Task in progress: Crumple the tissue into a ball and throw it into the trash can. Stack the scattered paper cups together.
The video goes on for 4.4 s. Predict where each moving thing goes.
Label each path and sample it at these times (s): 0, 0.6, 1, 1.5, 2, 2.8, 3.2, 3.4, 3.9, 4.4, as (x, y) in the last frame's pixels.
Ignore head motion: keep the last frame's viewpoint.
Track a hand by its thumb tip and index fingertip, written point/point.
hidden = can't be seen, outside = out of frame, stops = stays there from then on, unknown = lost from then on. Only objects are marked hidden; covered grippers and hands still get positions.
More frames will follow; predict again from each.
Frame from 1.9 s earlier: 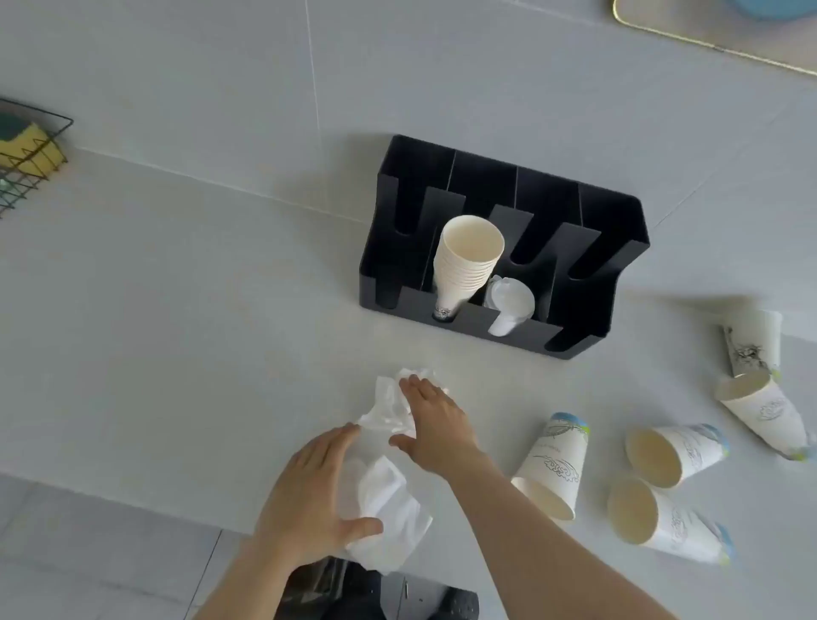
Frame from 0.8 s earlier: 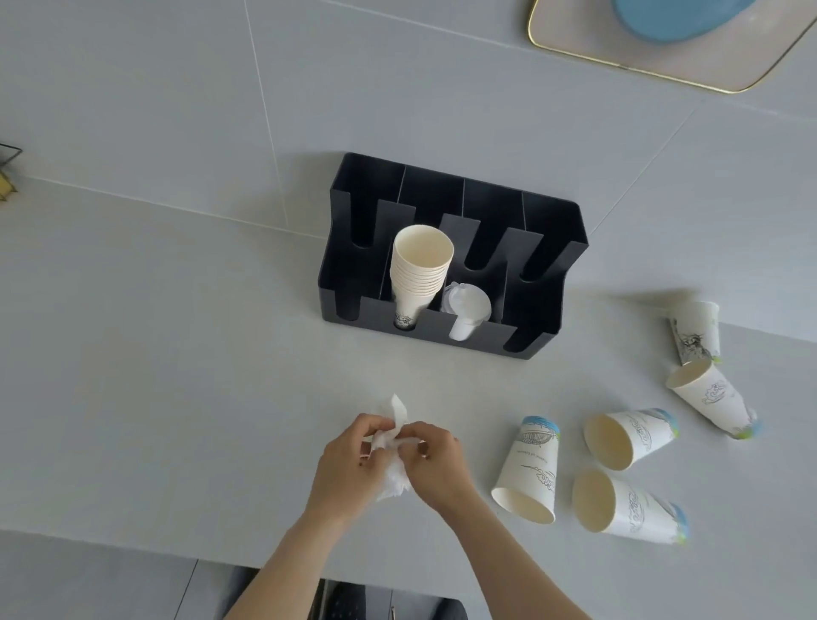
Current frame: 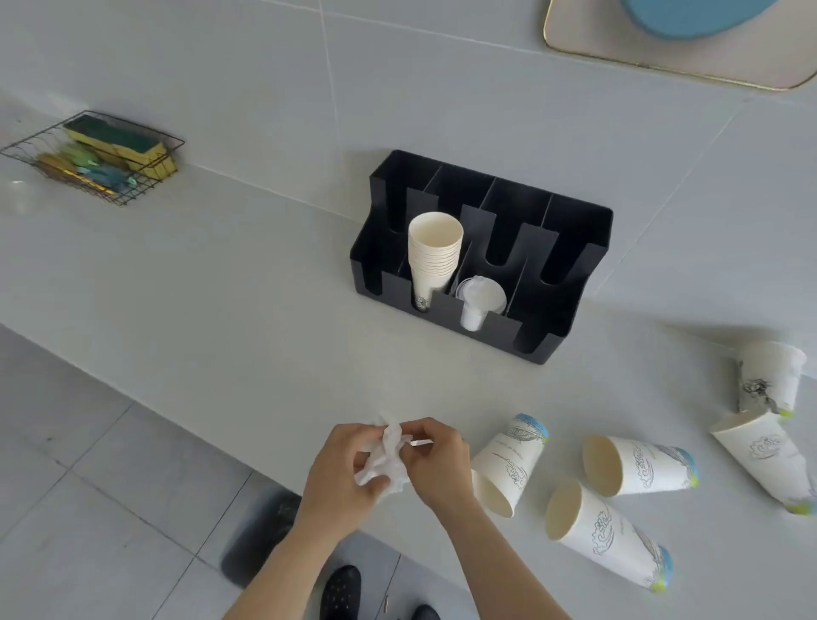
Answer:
white tissue: (387, 458) (227, 519) (217, 563) (250, 558) (253, 542) (253, 542) (253, 542) (253, 542) hidden hidden
left hand: (394, 474)/(396, 436) (226, 518)/(205, 504) (200, 574)/(193, 557) (235, 567)/(229, 550) (213, 561)/(200, 539) (152, 548)/(141, 516) (164, 449)/(153, 401) (235, 408)/(227, 357) (502, 464)/(486, 386) (534, 520)/(509, 445)
right hand: (410, 448)/(395, 437) (223, 517)/(215, 509) (215, 563)/(211, 548) (247, 556)/(242, 542) (239, 549)/(252, 516) (170, 539)/(190, 490) (197, 452)/(220, 397) (286, 425)/(311, 373) (535, 465)/(560, 422) (569, 542)/(589, 461)

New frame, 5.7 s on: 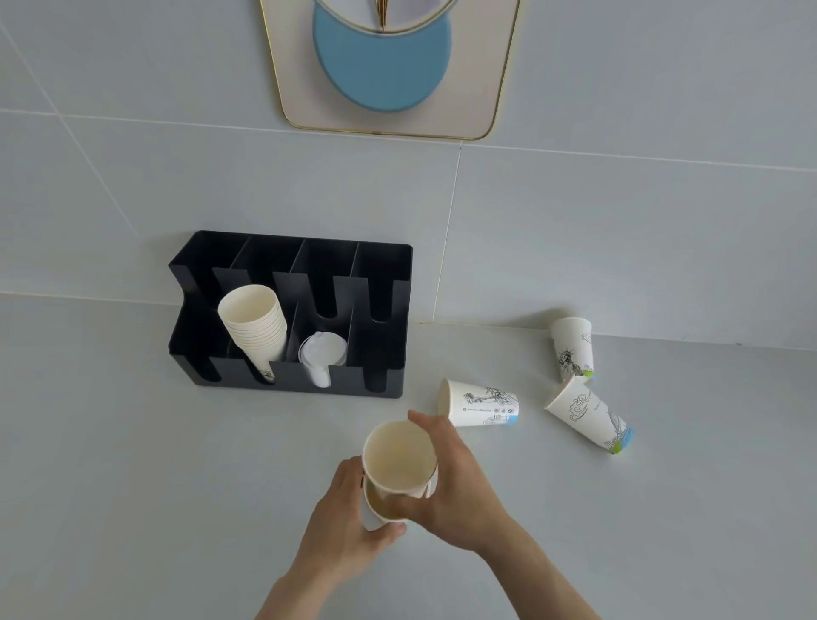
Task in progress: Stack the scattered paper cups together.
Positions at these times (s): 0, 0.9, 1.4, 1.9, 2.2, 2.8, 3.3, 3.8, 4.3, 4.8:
printed white paper cup: (387, 506) (395, 467) (394, 466) (391, 478) (393, 484) (406, 453) (417, 444) (421, 443) hidden hidden
printed white paper cup: (400, 461) (394, 463) (393, 461) (391, 472) (392, 481) hidden hidden hidden hidden hidden
printed white paper cup: (477, 404) (478, 392) (462, 417) (416, 403) (400, 449) (415, 434) (431, 423) (432, 424) hidden hidden
printed white paper cup: (588, 415) (588, 415) (588, 415) (588, 415) (588, 415) (588, 415) (571, 414) (481, 363) (424, 431) (423, 423)
left hand: (408, 524)/(382, 464) (412, 491)/(379, 425) (413, 489)/(381, 424) (414, 492)/(384, 430) (417, 494)/(377, 417) (428, 480)/(394, 410) (438, 473)/(409, 403) (441, 470)/(410, 402) (443, 471)/(402, 392) (447, 459)/(412, 391)
right hand: (382, 498)/(410, 411) (447, 426)/(450, 367) (439, 436)/(455, 380) (408, 433)/(428, 352) (391, 482)/(408, 401) (521, 403)/(546, 372) (548, 430)/(568, 394) (479, 379)/(513, 322) (423, 454)/(441, 388) (502, 378)/(513, 358)

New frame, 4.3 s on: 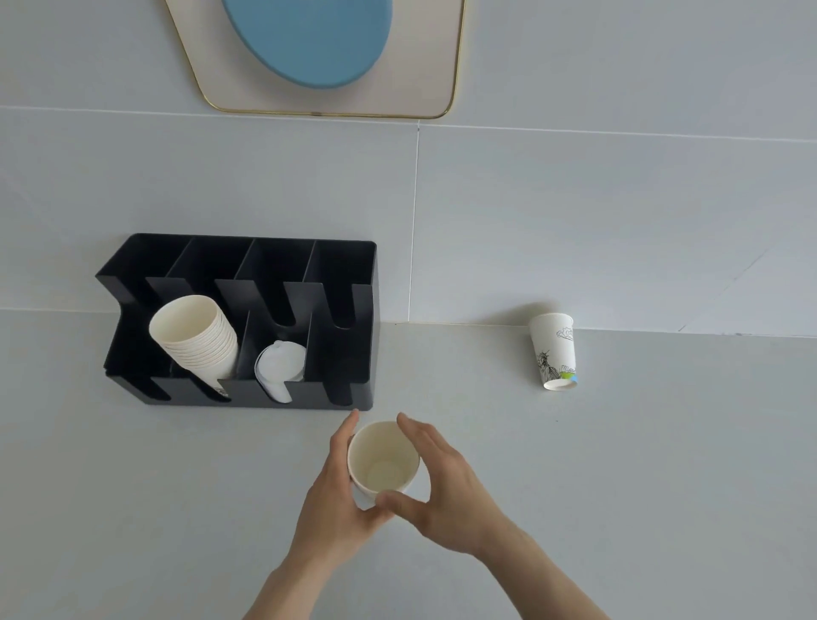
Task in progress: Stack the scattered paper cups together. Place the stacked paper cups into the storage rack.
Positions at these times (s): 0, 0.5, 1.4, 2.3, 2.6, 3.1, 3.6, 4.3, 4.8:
printed white paper cup: hidden hidden hidden (390, 485) (389, 485) (390, 487) (382, 469) (157, 309) (66, 297)
printed white paper cup: hidden hidden hidden hidden hidden hidden hidden (184, 292) (98, 285)
printed white paper cup: hidden hidden hidden hidden hidden hidden hidden (184, 286) (98, 280)
printed white paper cup: (384, 459) (388, 443) (393, 435) hidden hidden hidden hidden (125, 271) (29, 263)
printed white paper cup: (554, 349) (554, 349) (521, 337) (388, 444) (387, 444) (387, 446) (380, 423) (175, 255) (89, 247)
left hand: (405, 505)/(359, 415) (411, 490)/(371, 413) (412, 482)/(373, 407) (406, 508)/(357, 417) (357, 449)/(341, 430) (352, 440)/(363, 448) (345, 414)/(357, 424) (138, 236)/(156, 255) (59, 229)/(76, 244)
right hand: (377, 492)/(402, 410) (476, 390)/(490, 366) (509, 355)/(530, 346) (403, 487)/(428, 407) (422, 442)/(433, 418) (424, 445)/(421, 455) (419, 419)/(410, 427) (219, 239)/(218, 254) (129, 236)/(134, 248)

